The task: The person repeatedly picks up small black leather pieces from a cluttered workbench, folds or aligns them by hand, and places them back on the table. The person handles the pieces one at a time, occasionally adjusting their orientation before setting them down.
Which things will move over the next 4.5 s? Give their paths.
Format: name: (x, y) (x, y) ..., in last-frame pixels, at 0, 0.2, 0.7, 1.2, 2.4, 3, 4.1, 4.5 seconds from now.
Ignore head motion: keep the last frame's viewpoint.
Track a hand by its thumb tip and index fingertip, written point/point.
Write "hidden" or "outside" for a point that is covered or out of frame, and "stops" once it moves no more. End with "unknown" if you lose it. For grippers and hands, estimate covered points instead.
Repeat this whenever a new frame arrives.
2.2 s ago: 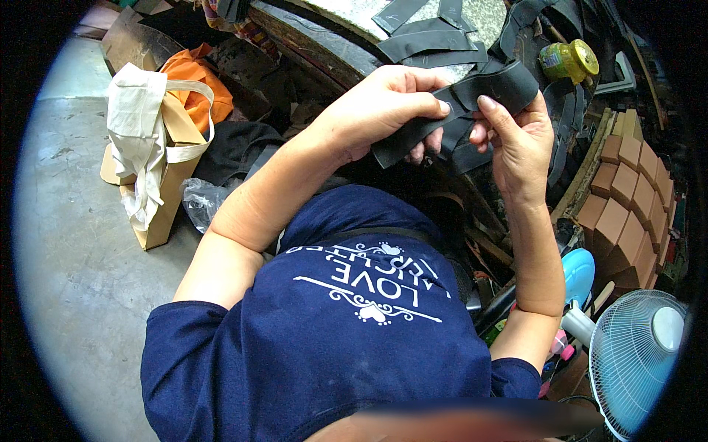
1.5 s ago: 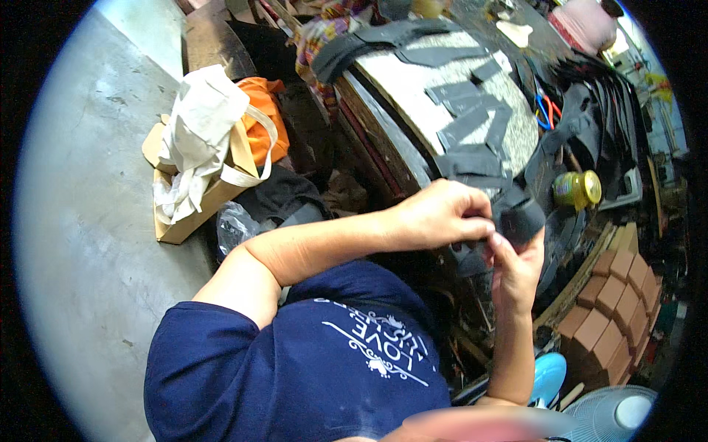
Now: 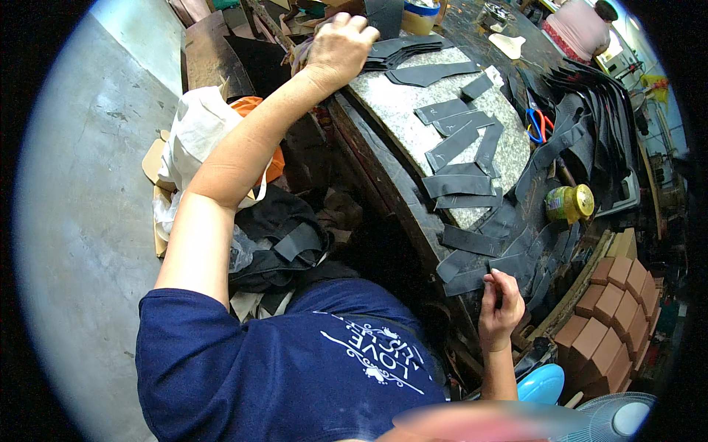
long joined black leather strip: (374, 49) (395, 46) (359, 55) stops
angled black leather piece: hidden hidden hidden hidden (542, 296) (542, 296) (568, 225) (548, 244)
left hand: (369, 48)/(371, 32) (395, 64)/(395, 42) (400, 65)/(399, 58) (423, 90)/(424, 83) (464, 247)/(472, 231) (459, 238)/(468, 227) (461, 303)/(472, 283) (464, 268)/(474, 251)

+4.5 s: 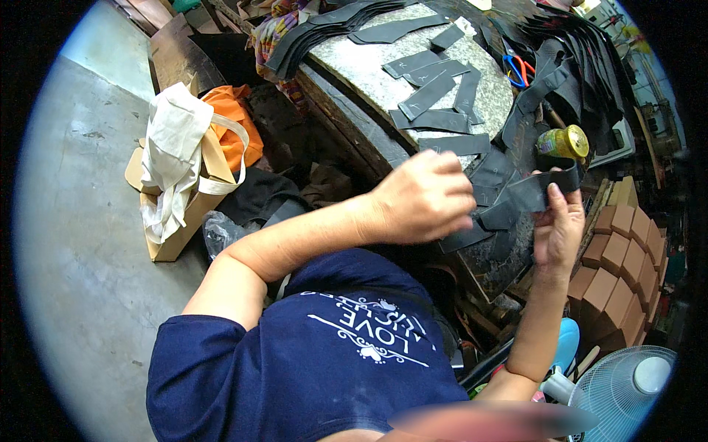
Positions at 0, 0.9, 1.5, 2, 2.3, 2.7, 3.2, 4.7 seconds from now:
angled black leather piece: (544, 188) (505, 191) (507, 180) (505, 179) (491, 142) (444, 103) (498, 136) (464, 150)
black leather strip: (409, 64) (395, 76) (393, 67) (409, 88) (409, 98) (396, 81) (399, 165) (389, 189)
left hand: (458, 222)/(466, 202) (392, 69)/(409, 61) (397, 80)/(401, 72) (420, 92)/(442, 76) (393, 91)/(421, 82) (382, 75)/(400, 62) (421, 154)/(431, 152) (419, 171)/(434, 169)
right hand: (553, 184)/(557, 167) (495, 203)/(504, 185) (506, 184)/(498, 161) (512, 181)/(502, 168) (501, 136)/(483, 121) (448, 104)/(430, 96) (494, 141)/(496, 131) (450, 162)/(458, 146)

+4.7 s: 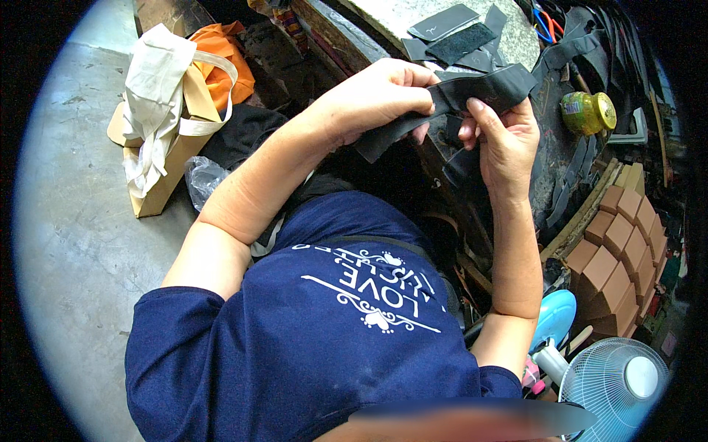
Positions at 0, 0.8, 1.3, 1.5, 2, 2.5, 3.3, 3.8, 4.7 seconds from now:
angled black leather piece: (496, 87) (499, 89) (501, 82) (506, 10) outside outside hidden hidden outside
black leather strip: (400, 124) (442, 93) (443, 91) outside outside outside outside stops
black leather strip: (461, 43) (461, 43) (461, 43) (461, 43) (461, 43) (461, 43) (478, 35) (431, 7) (407, 1)
left hand: (436, 107)/(452, 107) (453, 109)/(449, 113) (468, 76)/(463, 89) outside unknown
right hand: (472, 101)/(482, 86) (467, 106)/(485, 85) (489, 103)/(484, 87) (499, 100)/(491, 92) (498, 102)/(494, 95) (495, 102)/(491, 97) (511, 95)/(505, 88) stops

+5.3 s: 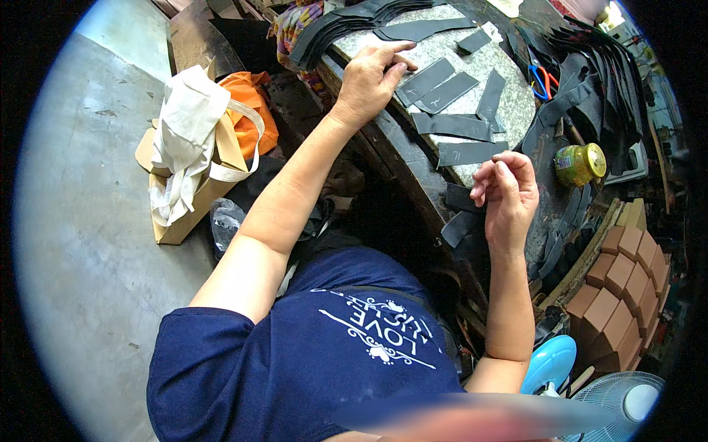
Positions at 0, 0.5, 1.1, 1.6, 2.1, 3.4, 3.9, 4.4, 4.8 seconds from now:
narrow black leather strip: (490, 96) (490, 96) (490, 96) (490, 96) (490, 96) (490, 96) (504, 80) stops
chalk-marked black leather strip: (451, 125) (451, 125) (451, 125) (451, 125) (451, 125) (451, 125) (470, 132) (473, 129) (547, 134)
left hand: (405, 66)/(412, 49) (397, 61)/(406, 50) (390, 58)/(397, 52) (389, 57)/(396, 50) (389, 57)/(396, 52) (432, 138)/(445, 129) (436, 139)/(453, 129) (439, 137)/(452, 127) (446, 131)/(463, 106)
right hand: (502, 163)/(497, 158) (495, 162)/(492, 157) (558, 164)/(552, 155) (557, 233)/(559, 226) (541, 233)/(546, 229) (503, 117)/(511, 101) (504, 104)/(510, 83) (498, 127)/(500, 116) (559, 127)/(558, 119)

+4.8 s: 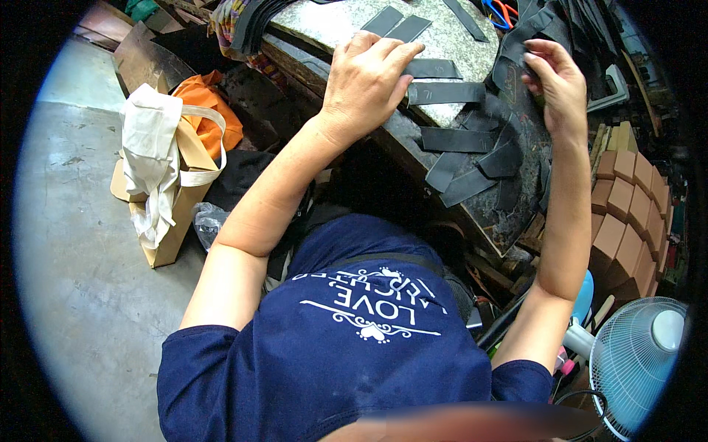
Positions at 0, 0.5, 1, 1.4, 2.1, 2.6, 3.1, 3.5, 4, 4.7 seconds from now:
chalk-marked black leather strip: (515, 61) (443, 146) (389, 99) (389, 94) (395, 62) (422, 102) (444, 144) (460, 184) (473, 216) hidden
angled black leather piece: (507, 191) (507, 191) (507, 191) (507, 191) (507, 191) (507, 191) (507, 191) (509, 199) (512, 208) (509, 213)
left hand: (407, 77)/(418, 47) (451, 175)/(456, 97) (393, 103)/(396, 93) (378, 95)/(392, 77) (388, 56)/(409, 26) (400, 90)/(423, 74) (420, 133)/(445, 124) (456, 187)/(483, 180) (460, 198)/(485, 174) (460, 189)/(491, 170)
right hand: (527, 52)/(525, 44) (487, 137)/(479, 108) (467, 106)/(460, 79) (472, 106)/(464, 83) (492, 123)/(486, 106) (560, 163)/(558, 151) (515, 168)/(536, 154) (510, 183)/(523, 174) (520, 197)/(522, 175) (546, 186)/(549, 194)

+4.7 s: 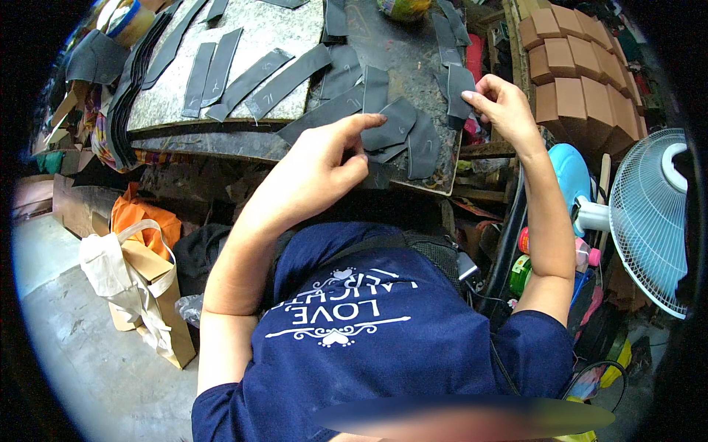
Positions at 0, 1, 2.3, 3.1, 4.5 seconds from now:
chalk-marked black leather strip: hidden (317, 134) (291, 168) (173, 82) (151, 119)
angled black leather piece: (460, 93) (420, 79) (420, 79) hidden hidden
angled black leather piece: (448, 91) (448, 91) (425, 75) (371, 110) (336, 74)
black leather strip: (321, 115) (321, 115) (321, 115) (321, 115) (273, 103)
left hand: (357, 160)/(380, 119) (297, 141)/(312, 99) (291, 156)/(291, 97) (168, 83)/(158, 65) (280, 77)/(279, 66)
right hand: (463, 92)/(473, 97) (465, 72)/(468, 82) (459, 64)/(446, 58) (415, 92)/(401, 81) (396, 63)/(389, 57)

